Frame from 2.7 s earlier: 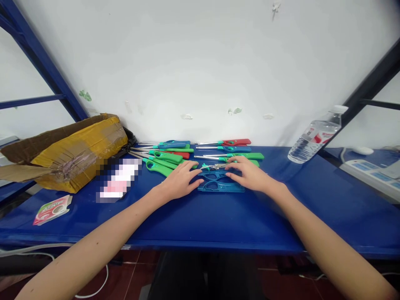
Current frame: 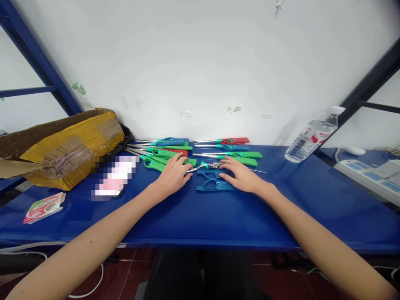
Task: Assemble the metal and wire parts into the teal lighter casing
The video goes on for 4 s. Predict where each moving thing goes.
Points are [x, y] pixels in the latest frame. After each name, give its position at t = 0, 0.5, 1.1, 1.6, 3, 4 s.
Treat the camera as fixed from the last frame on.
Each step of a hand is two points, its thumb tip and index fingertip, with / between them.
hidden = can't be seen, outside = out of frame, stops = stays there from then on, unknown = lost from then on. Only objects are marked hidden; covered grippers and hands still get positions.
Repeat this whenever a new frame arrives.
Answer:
left hand: [190, 174]/[191, 170] [189, 172]/[189, 174] [194, 170]/[194, 170] [196, 172]/[198, 172] [194, 174]/[198, 170] [198, 175]/[198, 176]
right hand: [220, 175]/[217, 170] [224, 168]/[218, 164] [227, 163]/[221, 159] [224, 169]/[220, 166] [224, 175]/[222, 177] [225, 175]/[221, 177]

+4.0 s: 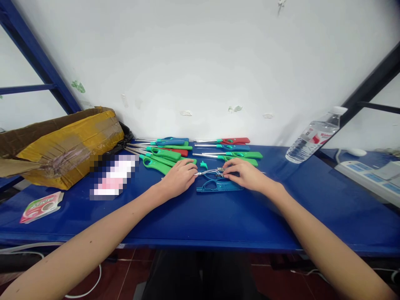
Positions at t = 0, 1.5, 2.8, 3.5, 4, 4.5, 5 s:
left hand: [197, 175]/[198, 176] [197, 177]/[205, 172] [194, 173]/[203, 171] [204, 171]/[208, 164] [214, 168]/[216, 168] [215, 171]/[214, 169] [215, 173]/[213, 170]
right hand: [225, 175]/[222, 177] [227, 171]/[224, 170] [228, 173]/[222, 173] [224, 170]/[217, 167] stops

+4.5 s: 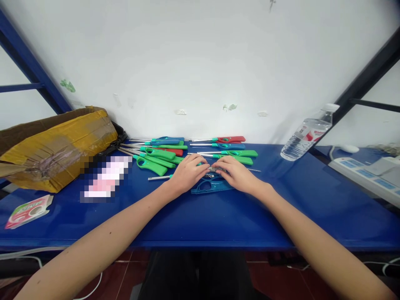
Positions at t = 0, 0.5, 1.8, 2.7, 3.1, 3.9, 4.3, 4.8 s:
left hand: [209, 170]/[209, 169] [210, 172]/[208, 170] [194, 175]/[195, 169] [198, 174]/[198, 171] [199, 173]/[198, 173] [195, 171]/[195, 170] [196, 166]/[196, 166] [197, 170]/[198, 170]
right hand: [218, 171]/[210, 170] [218, 171]/[211, 169] [223, 167]/[215, 166] [225, 167]/[218, 166] [226, 169]/[220, 169] [226, 168]/[219, 168] stops

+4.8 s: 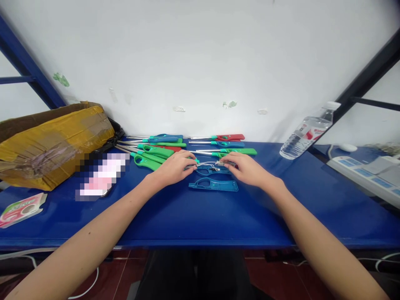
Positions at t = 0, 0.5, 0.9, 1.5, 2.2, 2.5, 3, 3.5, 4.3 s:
left hand: [196, 168]/[197, 168] [200, 174]/[201, 166] [202, 175]/[203, 166] [206, 177]/[209, 167] [205, 177]/[203, 170] [204, 177]/[204, 170] [204, 177]/[204, 169] [203, 175]/[203, 169] [199, 173]/[199, 165]
right hand: [225, 164]/[219, 164] [223, 167]/[217, 166] [224, 167]/[217, 166] [223, 169]/[215, 169] [223, 169]/[215, 169] [223, 168]/[216, 167] [224, 168]/[211, 171] [222, 167]/[212, 160] [227, 162]/[218, 161]

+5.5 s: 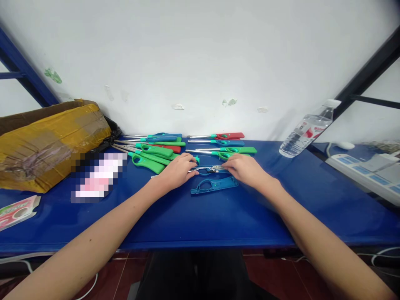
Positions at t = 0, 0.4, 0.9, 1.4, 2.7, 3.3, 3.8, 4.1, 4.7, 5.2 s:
left hand: [199, 173]/[198, 169] [198, 173]/[198, 168] [199, 173]/[198, 169] [197, 174]/[198, 168] [188, 168]/[187, 170] [188, 171]/[193, 171] stops
right hand: [227, 167]/[222, 170] [226, 166]/[221, 164] [225, 168]/[211, 169] [225, 168]/[211, 170] [217, 173]/[212, 170] stops

